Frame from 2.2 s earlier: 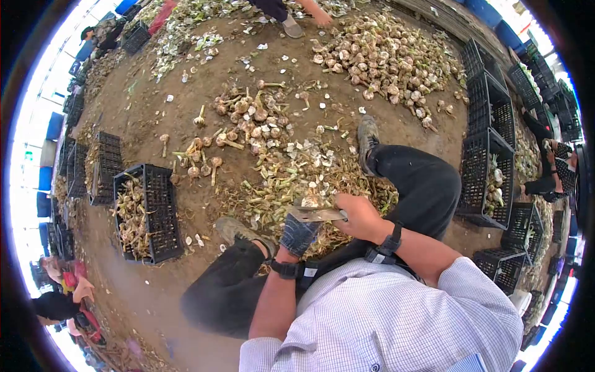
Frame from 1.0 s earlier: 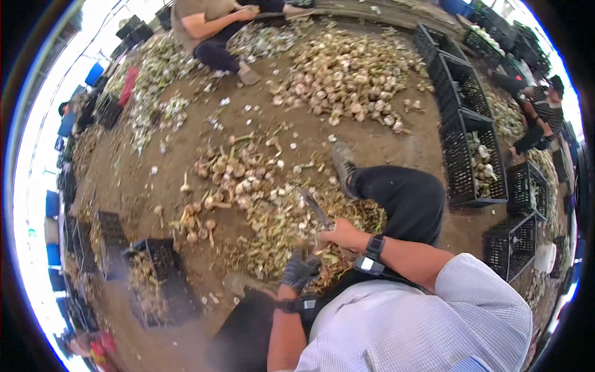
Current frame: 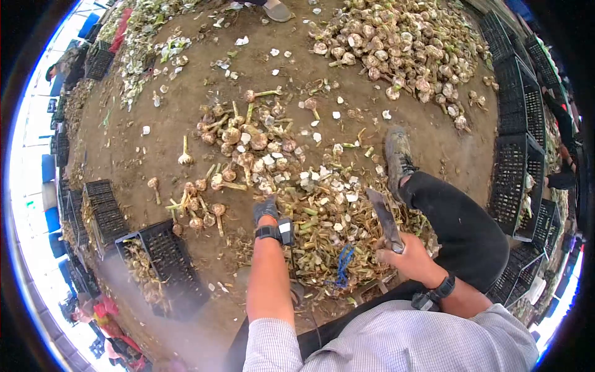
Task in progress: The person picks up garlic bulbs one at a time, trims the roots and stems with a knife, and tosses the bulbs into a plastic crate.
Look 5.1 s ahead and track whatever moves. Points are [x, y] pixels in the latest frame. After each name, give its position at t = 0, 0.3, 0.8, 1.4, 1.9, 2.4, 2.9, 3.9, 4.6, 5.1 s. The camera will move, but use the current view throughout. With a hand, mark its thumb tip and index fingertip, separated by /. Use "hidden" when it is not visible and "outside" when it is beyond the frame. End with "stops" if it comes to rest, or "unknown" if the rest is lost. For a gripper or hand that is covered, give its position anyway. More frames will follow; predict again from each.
broad-bladed knife: [386, 221] [387, 223] [379, 296] [369, 333] [349, 314] [381, 277] [344, 334] [367, 265] [406, 226] [379, 218]
garlic bulb: [267, 187] [289, 205] [358, 310] [361, 314] [339, 309] [354, 311] [332, 303] hidden hidden hidden
left hand: [273, 191]/[270, 200] [307, 225]/[303, 212] [377, 321]/[369, 301] [373, 332]/[369, 318] [350, 321]/[346, 310] [365, 321]/[354, 300] [351, 306]/[352, 296] [362, 298]/[355, 284] [270, 225]/[255, 221] [253, 180]/[249, 182]
right hand: [381, 256]/[383, 248] [381, 258]/[383, 251] [384, 315]/[388, 303] [388, 330]/[396, 324] [371, 311]/[372, 300] [374, 310]/[370, 297] [357, 336]/[362, 323] [371, 291]/[374, 276] [394, 265]/[397, 258] [372, 251]/[380, 247]

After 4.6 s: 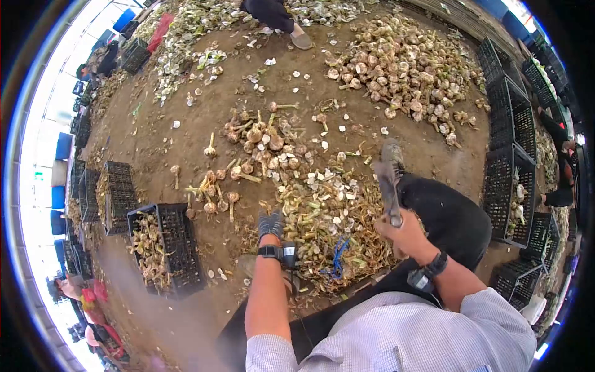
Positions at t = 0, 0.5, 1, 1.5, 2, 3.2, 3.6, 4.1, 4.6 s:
broad-bladed knife: [389, 193] [369, 194] [382, 185] [357, 251] [347, 297] [366, 239] [346, 279] [364, 247] [444, 164]
garlic bulb: [261, 156] [261, 156] [339, 203] [346, 284] [348, 292] [350, 277] [341, 281] [335, 306] [391, 180]
left hand: [278, 209]/[265, 207] [268, 174]/[263, 177] [325, 237]/[326, 226] [358, 289]/[343, 262] [358, 299]/[350, 279] [353, 286]/[341, 262] [343, 273]/[344, 264] [336, 292]/[337, 276] [343, 262]/[331, 244]
right hand: [379, 225]/[383, 223] [362, 218]/[370, 219] [371, 210]/[369, 213] [360, 281]/[361, 271] [371, 298]/[376, 287] [356, 280]/[357, 263] [361, 283]/[367, 273] [371, 261]/[376, 253] [417, 190]/[417, 193]

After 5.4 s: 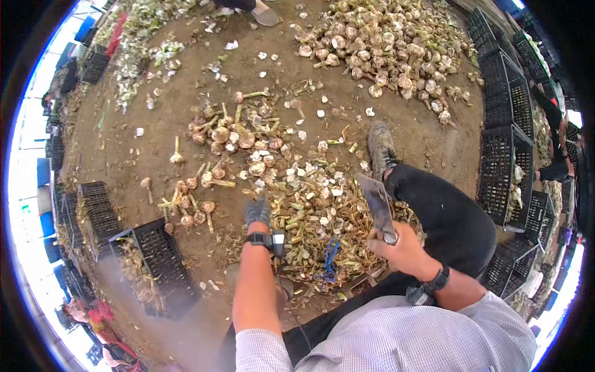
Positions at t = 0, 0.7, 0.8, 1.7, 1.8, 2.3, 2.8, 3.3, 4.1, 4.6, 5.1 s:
broad-bladed knife: [378, 210] [363, 217] [359, 235] [352, 301] [373, 266] [378, 288] [357, 299] [341, 269] [413, 189] [353, 184] [349, 192]
garlic bulb: [258, 181] [279, 194] [295, 211] [337, 331] [360, 360] [352, 323] [334, 323] [320, 305] hidden hidden hidden
garlic bulb: [187, 220] [187, 220] [187, 220] [187, 220] [187, 220] [187, 220] [187, 220] [187, 220] [187, 220] [189, 218] [207, 244]
left hand: [265, 193]/[250, 195] [289, 200]/[286, 195] [307, 222]/[300, 208] [355, 332]/[350, 320] [371, 358]/[374, 349] [351, 325]/[333, 306] [338, 315]/[344, 305] [334, 308]/[329, 290] [252, 232]/[239, 230] [193, 219]/[183, 220] [231, 252]/[225, 248]
right hand: [372, 244]/[376, 241] [368, 246]/[376, 243] [371, 255]/[383, 250] [375, 305]/[378, 295] [379, 276]/[385, 270] [361, 328]/[359, 302] [363, 308]/[366, 301] [350, 293]/[356, 282] [386, 218]/[387, 214] [340, 216]/[343, 211] [342, 239]/[350, 236]

